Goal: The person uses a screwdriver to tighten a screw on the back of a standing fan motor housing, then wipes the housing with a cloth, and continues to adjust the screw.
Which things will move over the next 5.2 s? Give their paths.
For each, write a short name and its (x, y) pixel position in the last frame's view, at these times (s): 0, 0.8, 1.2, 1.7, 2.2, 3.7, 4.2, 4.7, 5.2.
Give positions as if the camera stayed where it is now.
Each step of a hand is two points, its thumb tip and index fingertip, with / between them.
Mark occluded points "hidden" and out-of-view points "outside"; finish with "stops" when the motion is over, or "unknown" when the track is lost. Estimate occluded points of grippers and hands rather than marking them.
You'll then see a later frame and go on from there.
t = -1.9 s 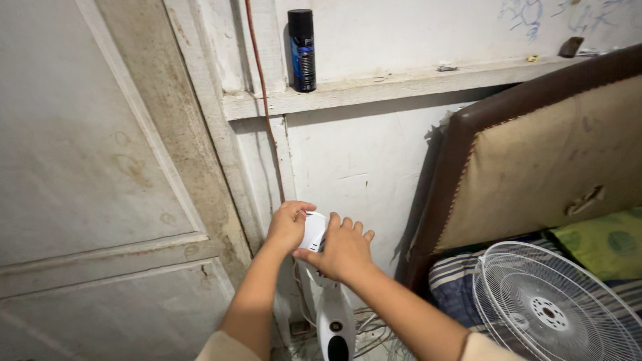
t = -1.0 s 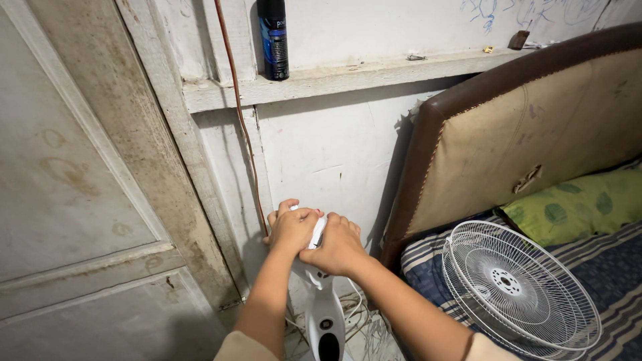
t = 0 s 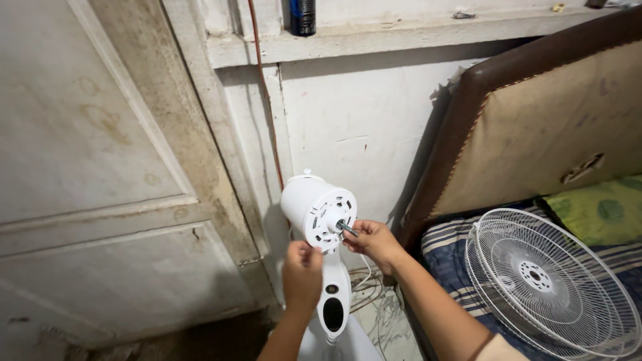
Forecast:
left hand: (314, 249)/(310, 248) (331, 251)/(317, 255) (323, 250)/(306, 242) (308, 227)/(296, 222) (308, 228)/(295, 224) (314, 227)/(302, 223) (313, 230)/(302, 227) (299, 226)/(285, 224) (299, 228)/(285, 226)
right hand: (346, 235)/(346, 234) (339, 239)/(356, 240) (347, 246)/(344, 230) (348, 216)/(348, 215) (346, 217)/(350, 217) (351, 202)/(350, 197) (352, 205)/(348, 199) (343, 216)/(338, 189) (343, 217)/(338, 187)

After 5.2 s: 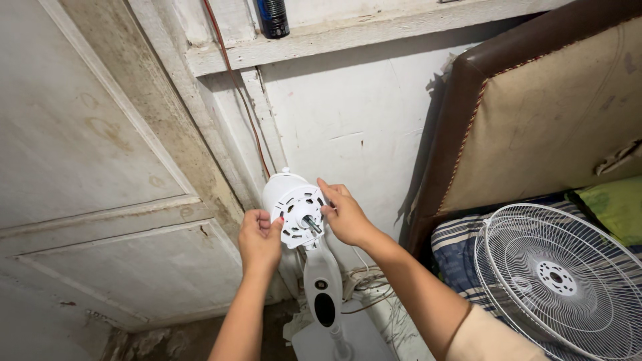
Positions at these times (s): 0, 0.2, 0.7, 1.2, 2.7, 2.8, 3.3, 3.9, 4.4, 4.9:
white standing fan motor housing: (296, 208) (294, 206) (293, 200) (296, 202) (299, 200) (300, 200) (293, 195) (292, 196) (299, 194) (303, 197)
left hand: (281, 220)/(268, 218) (278, 225)/(267, 220) (277, 222)/(270, 220) (303, 241)/(289, 234) (296, 244)/(300, 239) (296, 244)/(299, 237) (295, 234)/(288, 226) (297, 230)/(289, 235) (292, 240)/(293, 230) (304, 235)/(299, 232)
right hand: (324, 209)/(319, 181) (323, 214)/(322, 194) (303, 234)/(316, 214) (308, 232)/(322, 220) (301, 238)/(323, 226) (300, 238)/(322, 225) (304, 242)/(323, 228) (305, 237)/(306, 233) (326, 220)/(330, 213) (322, 219)/(324, 220)

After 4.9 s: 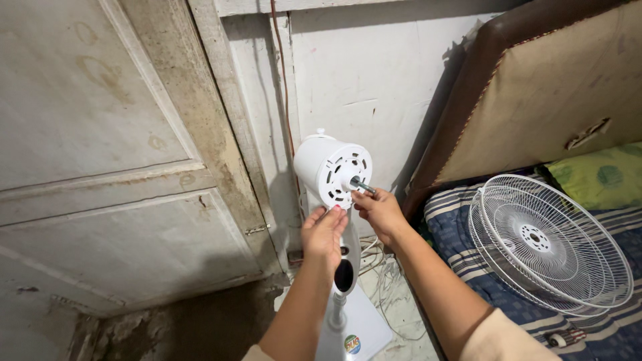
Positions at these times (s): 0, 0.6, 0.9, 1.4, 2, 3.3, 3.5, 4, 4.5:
white standing fan motor housing: (333, 171) (323, 168) (317, 166) (316, 167) (311, 167) stops
left hand: (336, 211)/(327, 208) (330, 203)/(332, 206) (323, 199)/(327, 203) (318, 201)/(325, 203) (318, 203)/(323, 203) (321, 198)/(325, 200) stops
right hand: (355, 195)/(356, 195) (356, 200)/(350, 193) (341, 199)/(342, 191) (339, 195)/(339, 183) (344, 190)/(339, 190) (334, 191)/(333, 193) stops

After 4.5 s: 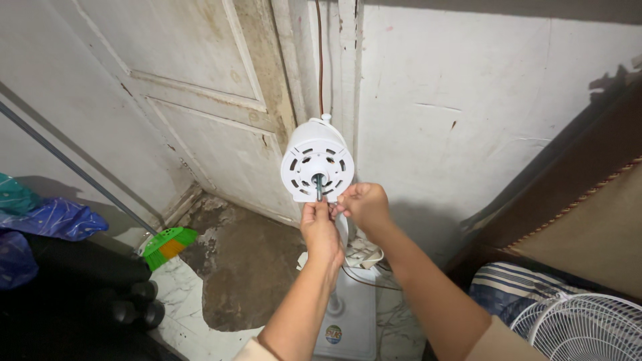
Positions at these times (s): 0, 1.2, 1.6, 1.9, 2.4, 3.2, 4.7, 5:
white standing fan motor housing: (318, 160) (322, 168) (321, 166) (319, 165) (316, 166) (321, 168) (326, 195) (326, 195)
left hand: (322, 199)/(326, 199) (291, 165)/(286, 149) (307, 165)/(299, 151) (307, 164)/(298, 152) (317, 160)/(313, 141) (321, 157)/(322, 143) (346, 245)/(346, 246) (415, 326)/(421, 325)
right hand: (338, 199)/(339, 198) (335, 168)/(347, 151) (337, 170)/(351, 159) (337, 169)/(354, 159) (331, 163)/(341, 149) (336, 160)/(343, 149) (412, 240)/(414, 237) (437, 348)/(442, 334)

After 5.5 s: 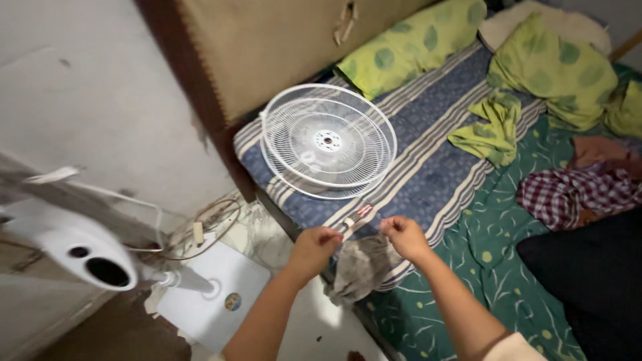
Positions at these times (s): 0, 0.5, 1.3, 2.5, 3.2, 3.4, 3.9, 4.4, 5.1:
grey cleaning cloth: (361, 267) (380, 266) (262, 210) outside outside outside outside outside outside
left hand: (340, 240)/(341, 239) (342, 240)/(344, 241) (275, 217)/(275, 203) outside outside outside outside outside outside
right hand: (382, 226)/(383, 230) (394, 256)/(391, 250) (282, 208)/(275, 169) (2, 101)/outside (20, 108)/outside (12, 121)/outside (29, 129)/outside (48, 146)/outside (34, 125)/outside

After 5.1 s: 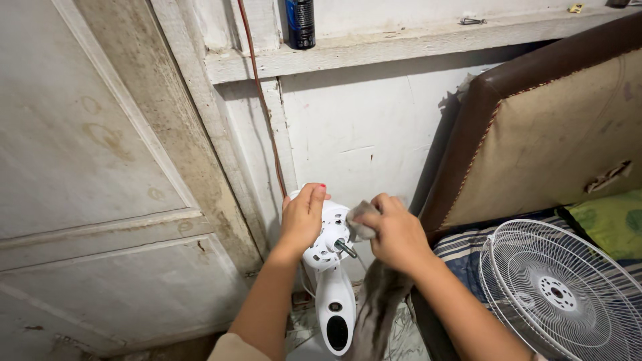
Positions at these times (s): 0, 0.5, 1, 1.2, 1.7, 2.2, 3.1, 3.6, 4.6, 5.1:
white standing fan motor housing: (325, 230) (305, 216) (305, 216) (305, 216) (305, 216) (328, 225) (327, 223) (331, 221) (326, 218) (309, 217)
grey cleaning cloth: (377, 266) (388, 249) (389, 263) (373, 272) (446, 262) (363, 256) (369, 257) (362, 268) (313, 277) (306, 299)
left hand: (321, 188)/(324, 192) (336, 191)/(336, 192) (391, 189)/(384, 193) (402, 182)/(395, 185) (318, 174)/(313, 173) (325, 200)/(325, 197) (327, 199)/(326, 197) (328, 199)/(327, 196) (314, 207)/(306, 192) (293, 236)/(293, 218)
right hand: (370, 232)/(349, 221) (387, 231)/(384, 199) (399, 241)/(406, 196) (420, 237)/(399, 193) (462, 171)/(436, 171) (371, 229)/(342, 220) (369, 231)/(365, 227) (375, 240)/(362, 228) (320, 261)/(322, 240) (316, 257)/(314, 234)

